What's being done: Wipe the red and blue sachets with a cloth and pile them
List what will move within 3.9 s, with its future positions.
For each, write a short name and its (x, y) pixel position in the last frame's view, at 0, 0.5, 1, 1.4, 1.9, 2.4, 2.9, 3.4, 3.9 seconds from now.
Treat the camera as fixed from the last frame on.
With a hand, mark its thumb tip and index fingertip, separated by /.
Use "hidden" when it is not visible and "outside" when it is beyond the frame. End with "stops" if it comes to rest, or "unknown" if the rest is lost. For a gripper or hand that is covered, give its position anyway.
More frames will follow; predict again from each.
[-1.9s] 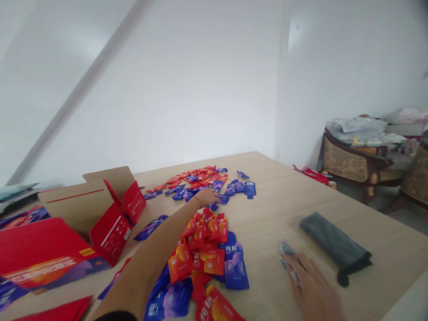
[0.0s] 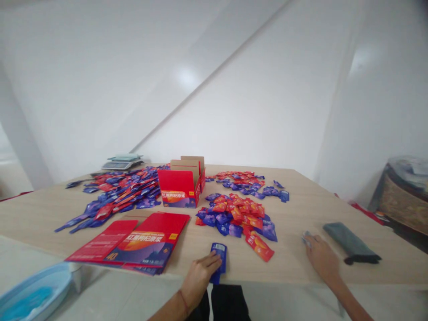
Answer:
small crumpled gray-white cloth: (306, 239) (305, 237) (287, 231) (221, 251) (216, 260) (224, 242) (211, 269) (220, 250) (225, 242)
left hand: (213, 267)/(225, 263) (213, 291)/(223, 267) (212, 291)/(217, 285) stops
right hand: (310, 244)/(305, 238) (309, 243)/(304, 238) (284, 230)/(283, 228) (217, 253)/(215, 254) (214, 265)/(211, 267) (221, 246)/(218, 247) (212, 274)/(207, 276) (218, 253)/(215, 255) (223, 241)/(221, 242)

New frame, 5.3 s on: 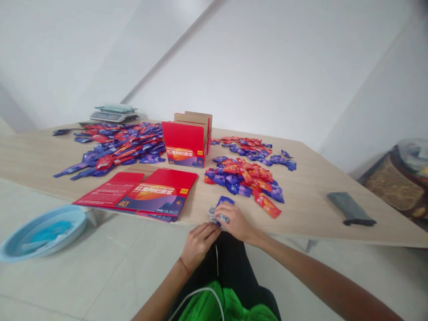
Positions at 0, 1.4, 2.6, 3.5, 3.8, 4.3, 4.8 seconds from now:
small crumpled gray-white cloth: (219, 216) (217, 217) (232, 194) (298, 205) stops
blue sachet: (223, 210) (223, 209) (224, 210) (218, 210) (225, 213) (241, 205) (264, 192)
left hand: (218, 236)/(224, 231) (217, 234)/(223, 232) (218, 234)/(224, 231) (238, 217)/(233, 203) (239, 229)/(242, 216) (254, 223)/(255, 223) (278, 213)/(279, 213)
right hand: (217, 217)/(213, 219) (216, 220)/(213, 223) (230, 193)/(227, 194) (299, 205)/(293, 203) stops

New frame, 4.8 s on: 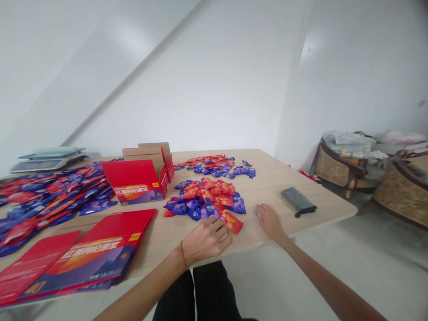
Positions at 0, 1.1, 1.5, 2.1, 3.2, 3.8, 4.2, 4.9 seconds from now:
blue sachet: (213, 216) (195, 200) hidden hidden hidden hidden hidden hidden
blue sachet: hidden hidden hidden hidden (231, 174) (240, 165) (232, 179) (195, 247)
left hand: (228, 235)/(230, 234) (196, 196)/(198, 195) (212, 215)/(216, 213) (205, 249)/(218, 239) (229, 177)/(230, 174) (237, 162)/(236, 165) (229, 173)/(228, 176) (187, 233)/(188, 238)

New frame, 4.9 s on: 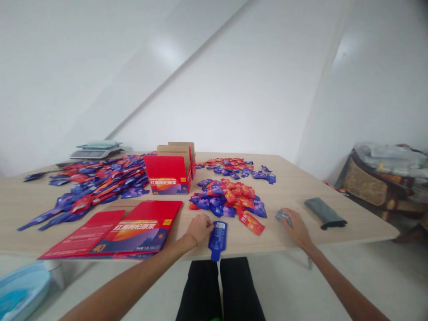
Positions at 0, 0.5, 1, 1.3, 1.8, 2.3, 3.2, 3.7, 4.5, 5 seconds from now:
small crumpled gray-white cloth: (284, 217) (280, 217) (214, 247) (220, 233) (224, 225) (221, 232) (247, 215) (222, 229) (218, 230) (217, 231)
left hand: (212, 225)/(212, 229) (217, 265)/(220, 259) (214, 266)/(218, 261) (214, 266)/(219, 261) (214, 266)/(220, 261) (214, 266)/(219, 261) (205, 247)/(205, 243) (208, 263)/(213, 258) stops
right hand: (283, 218)/(280, 210) (277, 218)/(276, 214) (211, 245)/(207, 247) (216, 239)/(213, 240) (222, 228)/(218, 228) (222, 242)/(216, 243) (244, 213)/(242, 212) (218, 230)/(215, 230) (215, 231)/(211, 231) (216, 232)/(212, 232)

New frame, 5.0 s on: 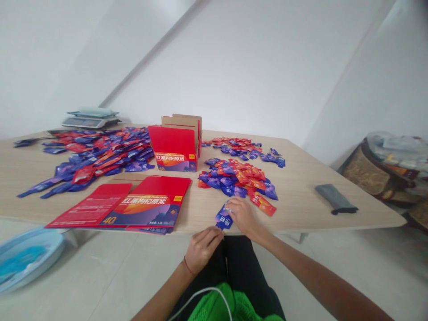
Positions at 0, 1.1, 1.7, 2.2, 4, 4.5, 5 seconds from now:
small crumpled gray-white cloth: (229, 210) (300, 202) (301, 204) (301, 204) hidden hidden (301, 202)
blue sachet: (225, 217) (225, 214) (245, 217) (242, 181) hidden hidden hidden
left hand: (220, 240)/(225, 236) (241, 224)/(236, 212) (256, 223)/(252, 226) (255, 207)/(251, 208) (249, 146)/(248, 143) (247, 146)/(246, 143) (252, 132)/(251, 131)
right hand: (228, 210)/(223, 210) (302, 200)/(297, 200) stops

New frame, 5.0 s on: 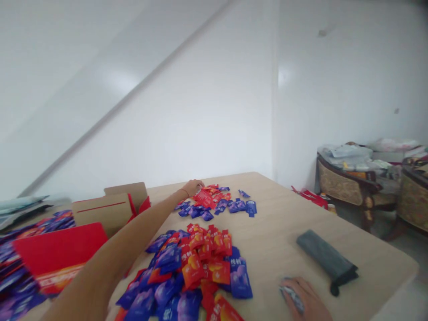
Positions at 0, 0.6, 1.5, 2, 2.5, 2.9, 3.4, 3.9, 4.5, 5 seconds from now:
small crumpled gray-white cloth: (292, 295) (295, 297) (258, 318) outside outside outside outside outside outside outside
red sachet: (203, 195) outside outside outside outside outside outside outside outside outside
left hand: (205, 189)/(205, 188) outside outside outside outside outside outside outside outside outside
right hand: (284, 290)/(282, 289) (291, 296)/(288, 288) outside/(250, 305) outside outside outside outside outside outside outside

